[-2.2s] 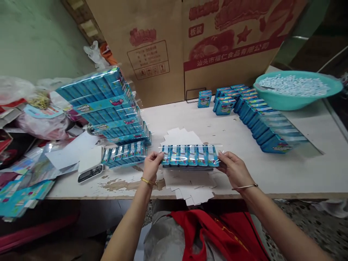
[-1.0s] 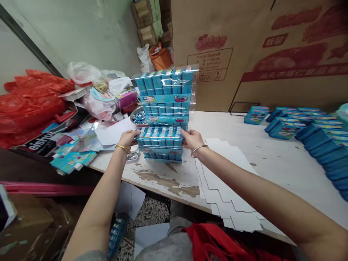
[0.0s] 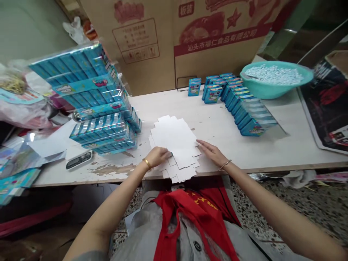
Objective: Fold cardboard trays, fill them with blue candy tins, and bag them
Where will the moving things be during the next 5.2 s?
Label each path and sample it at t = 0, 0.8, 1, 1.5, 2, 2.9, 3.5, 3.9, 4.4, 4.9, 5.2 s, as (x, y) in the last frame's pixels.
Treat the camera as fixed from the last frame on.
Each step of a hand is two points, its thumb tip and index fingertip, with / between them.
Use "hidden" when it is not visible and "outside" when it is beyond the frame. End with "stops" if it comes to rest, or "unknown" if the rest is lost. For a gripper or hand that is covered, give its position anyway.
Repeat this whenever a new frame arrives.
white and blue cardboard tray: (178, 141) (179, 154) (179, 154) (187, 149) (186, 146) (183, 142) (181, 141) (179, 140) (176, 139) (180, 162) (181, 162)
left hand: (171, 153)/(168, 158) (170, 191)/(170, 176) (166, 183)/(170, 178) (182, 169)/(182, 172) (189, 179)/(186, 172) unknown
right hand: (201, 148)/(197, 141) (198, 173)/(195, 173) (200, 174)/(195, 175) (198, 174)/(191, 173) (200, 180)/(190, 172) (192, 171)/(186, 161) (188, 166)/(187, 168) (190, 166)/(188, 158) (200, 152)/(200, 139) (198, 160)/(192, 151) (198, 156)/(197, 152)

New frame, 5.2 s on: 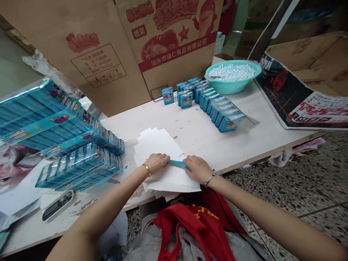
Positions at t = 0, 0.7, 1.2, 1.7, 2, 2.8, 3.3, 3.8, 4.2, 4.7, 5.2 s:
white and blue cardboard tray: (174, 176) (173, 177) (174, 165) (170, 161) (172, 160) (174, 164) (176, 161) (179, 163) (182, 160) (180, 155) (177, 156)
left hand: (167, 163)/(166, 163) (164, 162)/(166, 163) (164, 159)/(168, 154) (167, 163)/(168, 162) (170, 174)/(170, 169) (172, 173)/(172, 175) (180, 171)/(180, 170) (168, 184)/(171, 184) (183, 180)/(179, 184) (184, 177)/(183, 168) (184, 179)/(182, 178)
right hand: (187, 168)/(184, 164) (186, 164)/(183, 165) (184, 150)/(179, 151) (179, 161)/(175, 151) (187, 167)/(183, 164) (185, 171)/(190, 172) (188, 162)/(184, 158) (184, 186)/(187, 184) (200, 187)/(188, 181) (194, 177)/(189, 167) (188, 176)/(186, 177)

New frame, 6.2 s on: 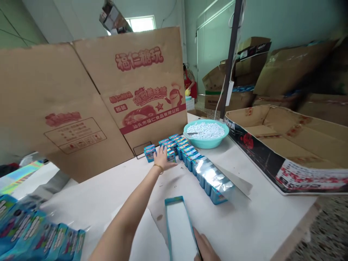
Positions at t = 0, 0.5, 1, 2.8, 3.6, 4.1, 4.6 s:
white and blue cardboard tray: (181, 231) (177, 217) (175, 207) (173, 204) (174, 208) (178, 207) (177, 216)
bunch of blue candy tins: (170, 155) (156, 157) (156, 158) (171, 179) (171, 179) (171, 180) (171, 183)
bunch of blue candy tins: (171, 146) (171, 146) (171, 146) (172, 147) (174, 210) (176, 209) (176, 219)
left hand: (176, 164)/(167, 147) (158, 164)/(155, 151) (156, 166)/(154, 151) (173, 151)/(166, 134) (172, 230)/(174, 192) (178, 233)/(181, 191) (184, 244)/(178, 194)

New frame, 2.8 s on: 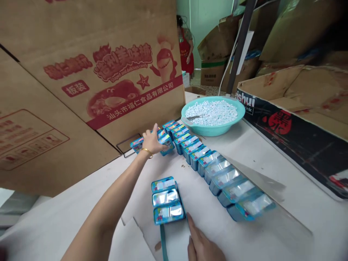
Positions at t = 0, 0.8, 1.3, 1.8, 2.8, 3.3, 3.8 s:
white and blue cardboard tray: (174, 228) (178, 250) (184, 260) outside outside stops
bunch of blue candy tins: (166, 199) (166, 199) (168, 201) (168, 218) (165, 237) stops
bunch of blue candy tins: (165, 141) outside outside outside outside stops
clear plastic bag: (245, 185) (245, 185) (245, 185) (239, 178) (222, 178) (230, 188) (240, 195)
left hand: (167, 147)/(154, 124) outside/(176, 239) outside/(186, 225) outside/(183, 237) outside/(250, 245) (253, 210)/(247, 224) (266, 217)/(252, 223)
right hand: (195, 239)/(185, 212) (198, 257)/(188, 226) outside/(217, 227) (240, 208)/(239, 202) (243, 206)/(256, 218) (265, 245)/(283, 244) outside

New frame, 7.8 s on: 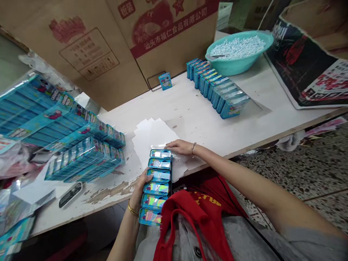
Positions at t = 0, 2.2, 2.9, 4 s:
white and blue cardboard tray: (158, 189) (161, 178) (155, 177) (155, 177)
bunch of blue candy tins: (160, 165) (162, 156) (159, 156) (159, 156)
bunch of blue candy tins: (154, 202) (158, 190) (152, 187) (152, 187)
clear plastic bag: (167, 139) (162, 133) (160, 131) (154, 136)
left hand: (153, 175)/(157, 166) (151, 165)/(150, 158) (146, 142)/(148, 144) (143, 153)/(145, 152)
right hand: (167, 150)/(163, 152) (172, 146)/(167, 145) (165, 142)/(165, 146) (165, 152)/(168, 151)

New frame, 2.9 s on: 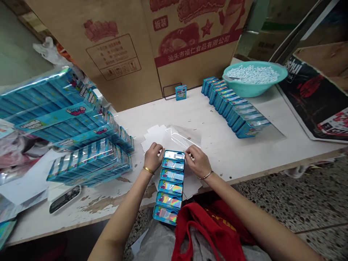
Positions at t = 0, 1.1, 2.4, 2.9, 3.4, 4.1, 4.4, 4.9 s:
white and blue cardboard tray: (171, 189) (171, 189) (169, 198) (168, 213) (174, 199) (183, 177) (183, 174) (99, 195)
bunch of blue candy tins: (173, 165) (173, 165) (168, 173) (157, 186) (160, 180) (166, 170) (167, 167) (68, 189)
bunch of blue candy tins: (169, 201) (169, 201) (169, 211) (175, 225) (183, 203) (196, 168) (198, 166) (106, 188)
clear plastic bag: (181, 141) (173, 144) (170, 162) (165, 205) (171, 190) (181, 167) (182, 164) (102, 175)
left hand: (163, 149)/(164, 152) (159, 161)/(161, 160) (156, 186)/(155, 190) unknown
right hand: (186, 152)/(185, 157) (184, 163)/(186, 162) (183, 184)/(187, 189) (197, 222)/(206, 231) unknown

